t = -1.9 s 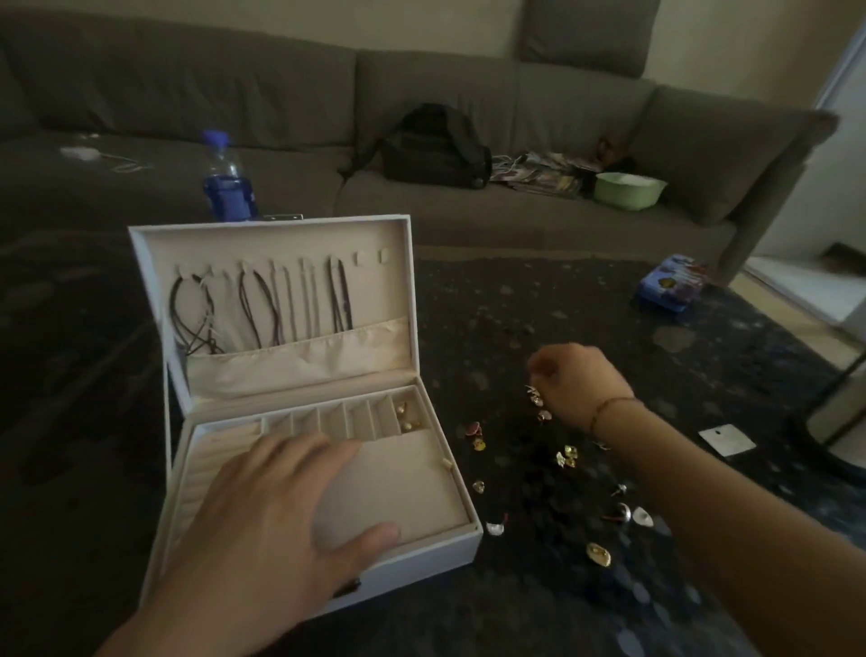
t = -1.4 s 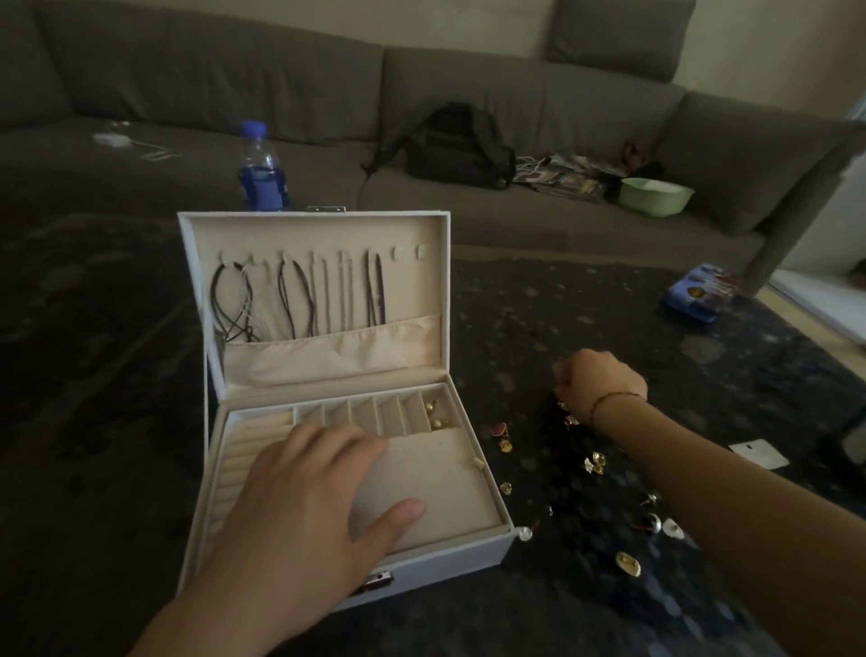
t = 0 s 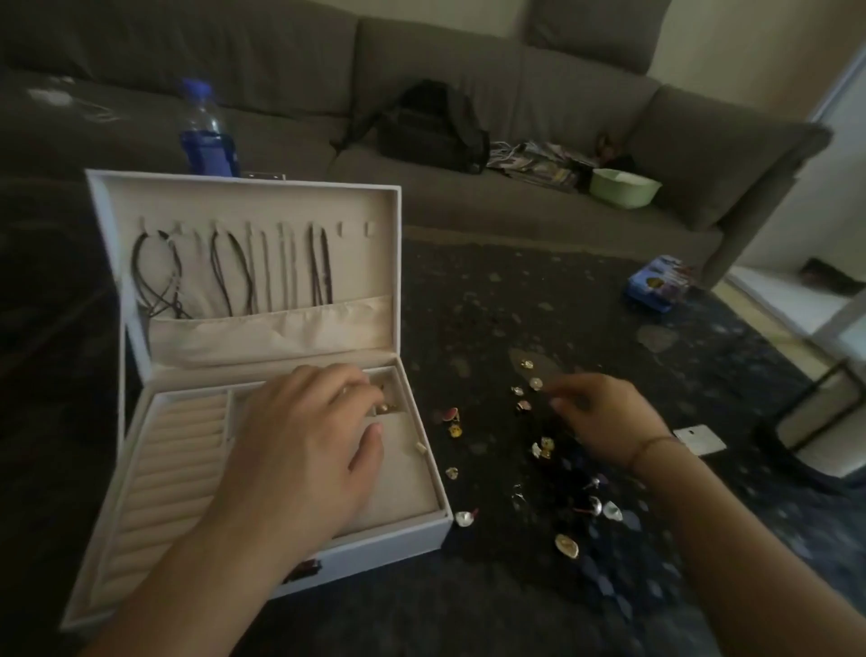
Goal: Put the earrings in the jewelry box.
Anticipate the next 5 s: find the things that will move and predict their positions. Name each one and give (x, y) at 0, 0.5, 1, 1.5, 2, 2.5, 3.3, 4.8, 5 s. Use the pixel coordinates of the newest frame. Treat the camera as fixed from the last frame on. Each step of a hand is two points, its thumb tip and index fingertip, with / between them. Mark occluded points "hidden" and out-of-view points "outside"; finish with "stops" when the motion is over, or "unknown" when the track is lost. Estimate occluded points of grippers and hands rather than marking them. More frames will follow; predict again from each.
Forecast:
pink earring: (524, 405) hidden hidden hidden hidden hidden hidden (408, 384) (349, 398)
yellow flower earring: (547, 444) (547, 444) (547, 444) (547, 444) (547, 444) (547, 444) (560, 441) hidden (349, 408)
left hand: (370, 439)/(376, 412) (388, 418)/(388, 407) (376, 431)/(378, 411) (380, 432)/(383, 411) (379, 438)/(384, 416) (376, 435)/(381, 415) (379, 435)/(382, 410) (336, 435)/(339, 389) (312, 430)/(332, 397)
right hand: (556, 399)/(537, 385) (526, 406)/(521, 402) (547, 420)/(531, 401) (549, 385)/(540, 391) (602, 413)/(592, 415) (586, 430)/(579, 421) (566, 437)/(555, 434) (408, 375)/(396, 375) (348, 377)/(347, 381)

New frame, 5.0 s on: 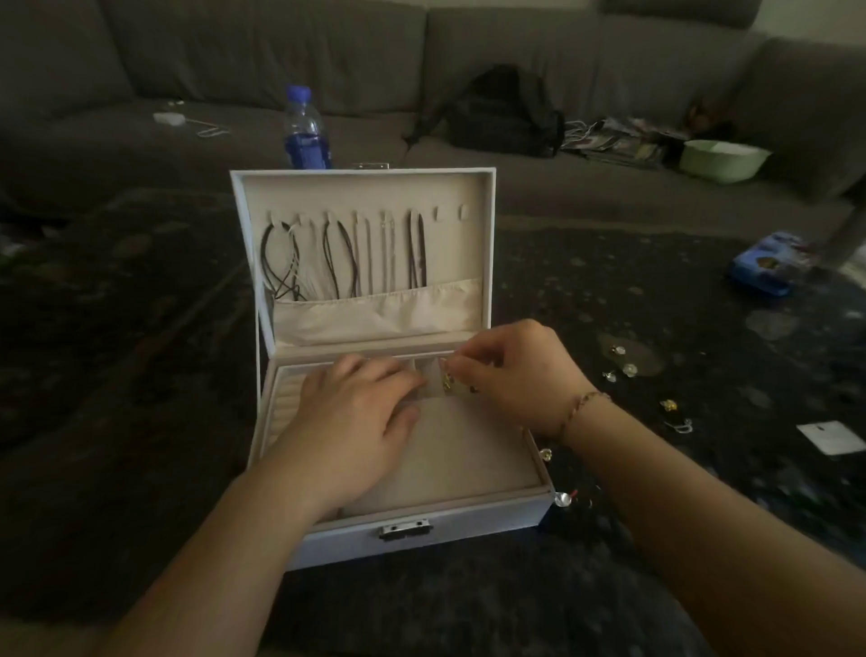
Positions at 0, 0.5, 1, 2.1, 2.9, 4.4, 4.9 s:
small gold earring: (668, 405) (668, 405) (668, 405) (658, 399) (287, 366) (301, 377) (301, 377)
pink earring: (448, 375) (423, 382) stops
thin curved hoop earring: (681, 427) (682, 427) (683, 427) (653, 444) stops
left hand: (422, 401)/(431, 374) (432, 397)/(435, 369) (452, 392)/(435, 358) (422, 375)/(420, 351) (261, 385)/(267, 352) (296, 371)/(299, 344) (299, 375)/(298, 374)
right hand: (448, 354)/(446, 359) (593, 299)/(584, 294) (706, 434)/(677, 408) (657, 402)/(652, 393) (285, 359)/(300, 376) (577, 289)/(574, 290) (601, 411)/(589, 394)

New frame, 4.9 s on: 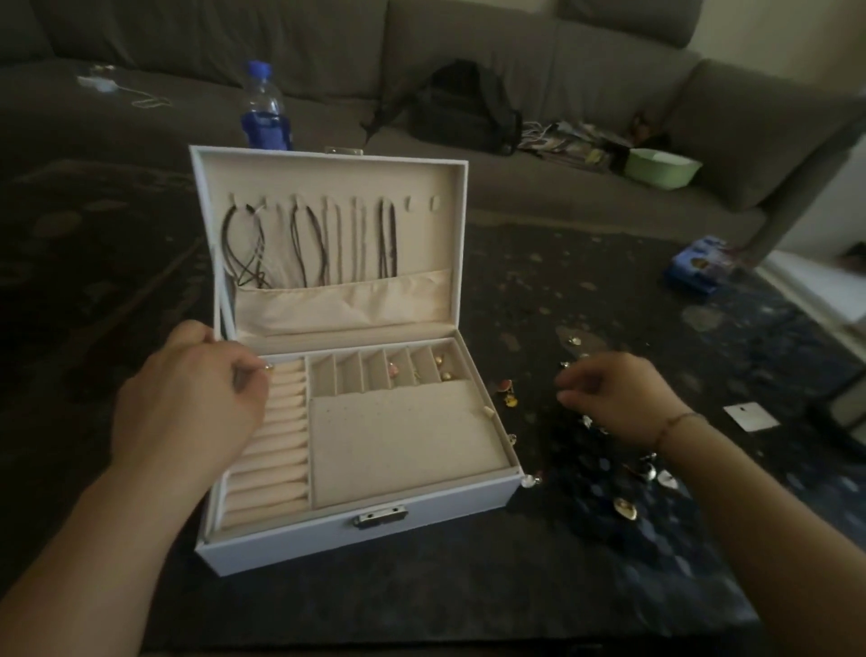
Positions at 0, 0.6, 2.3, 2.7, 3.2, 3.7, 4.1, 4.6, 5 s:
round pale gold earring: (585, 358) (585, 358) (588, 359) (518, 313) (276, 365) (272, 364) (273, 370) (276, 378) (272, 377)
left hand: (264, 365)/(262, 364) (260, 367)/(263, 357) (188, 398)/(196, 382) (260, 386)/(178, 280) (175, 366)/(195, 321) (230, 364)/(248, 350) (245, 374)/(267, 332) (241, 353)/(267, 335) (265, 357)/(273, 336)
right hand: (560, 396)/(550, 381) (509, 399)/(495, 390) (585, 365)/(575, 348) (520, 322)/(510, 301) (282, 367)/(273, 360) (289, 359)/(279, 358) (279, 362)/(281, 362) (278, 359)/(287, 368) (311, 310)/(306, 319)

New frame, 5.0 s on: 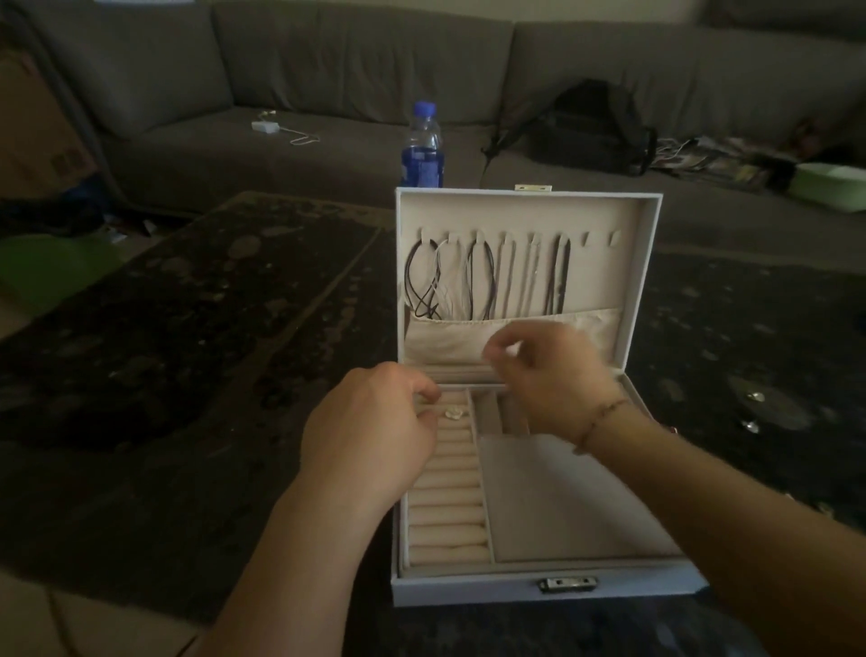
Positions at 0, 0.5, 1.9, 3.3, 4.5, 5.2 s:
yellow-gold stud earring: (694, 481) (694, 481) (453, 397) (460, 402) stops
round pale gold earring: (790, 501) (790, 501) (790, 501) (790, 501) (450, 408) hidden
left hand: (441, 391)/(446, 369) (462, 397)/(468, 397) (389, 378)/(404, 357) (437, 411)/(423, 433) (438, 394)/(438, 384) (447, 395)/(443, 386)
right hand: (484, 346)/(479, 355) (819, 446)/(810, 436) (457, 385)/(459, 400) (850, 482)/(838, 458) (437, 393)/(459, 410) (445, 392)/(465, 400)

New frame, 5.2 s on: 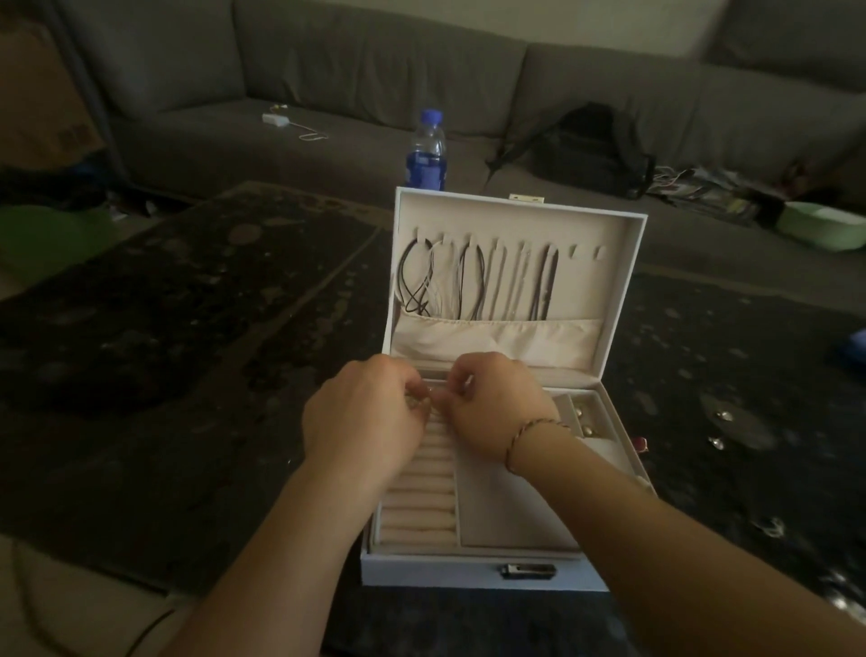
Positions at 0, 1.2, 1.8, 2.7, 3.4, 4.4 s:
small crystal stud earring: hidden hidden (647, 511) (620, 471) (717, 479) hidden
left hand: (430, 389)/(427, 380) (513, 406)/(518, 405) (507, 425)/(518, 414) (640, 483)/(642, 447) (768, 516)/(774, 449) (665, 474)/(715, 461)
right hand: (428, 386)/(447, 396) (710, 416)/(699, 407) (656, 518)/(650, 509) (665, 467)/(644, 441) outside/(848, 574) (757, 472)/(750, 451)

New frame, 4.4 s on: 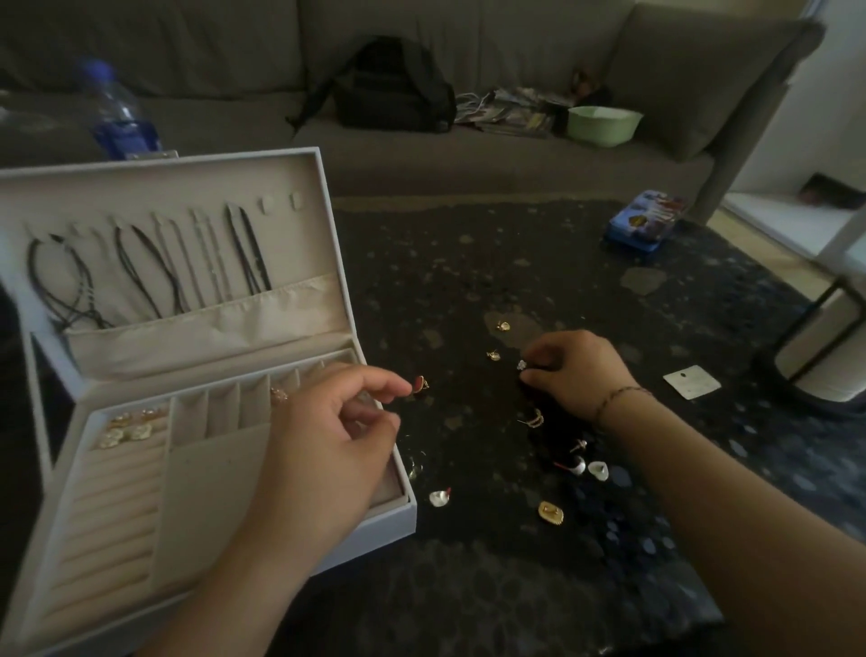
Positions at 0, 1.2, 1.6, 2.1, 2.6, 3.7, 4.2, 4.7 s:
small silver stud earring: (579, 444) (579, 444) (543, 411) (486, 359) (315, 375) (130, 447) stops
left hand: (398, 415)/(418, 390) (405, 409)/(426, 393) (400, 404)/(423, 390) (427, 426)/(422, 387) (322, 420)/(297, 401) (98, 432)/(111, 427) (91, 439)/(95, 444) (91, 426)/(99, 430)
right hand: (522, 372)/(518, 353) (585, 369)/(584, 347) (579, 435)/(553, 402) (484, 391)/(474, 353) (312, 421)/(301, 378) (120, 434)/(138, 430) (136, 435)/(146, 424) (132, 438)/(144, 423)

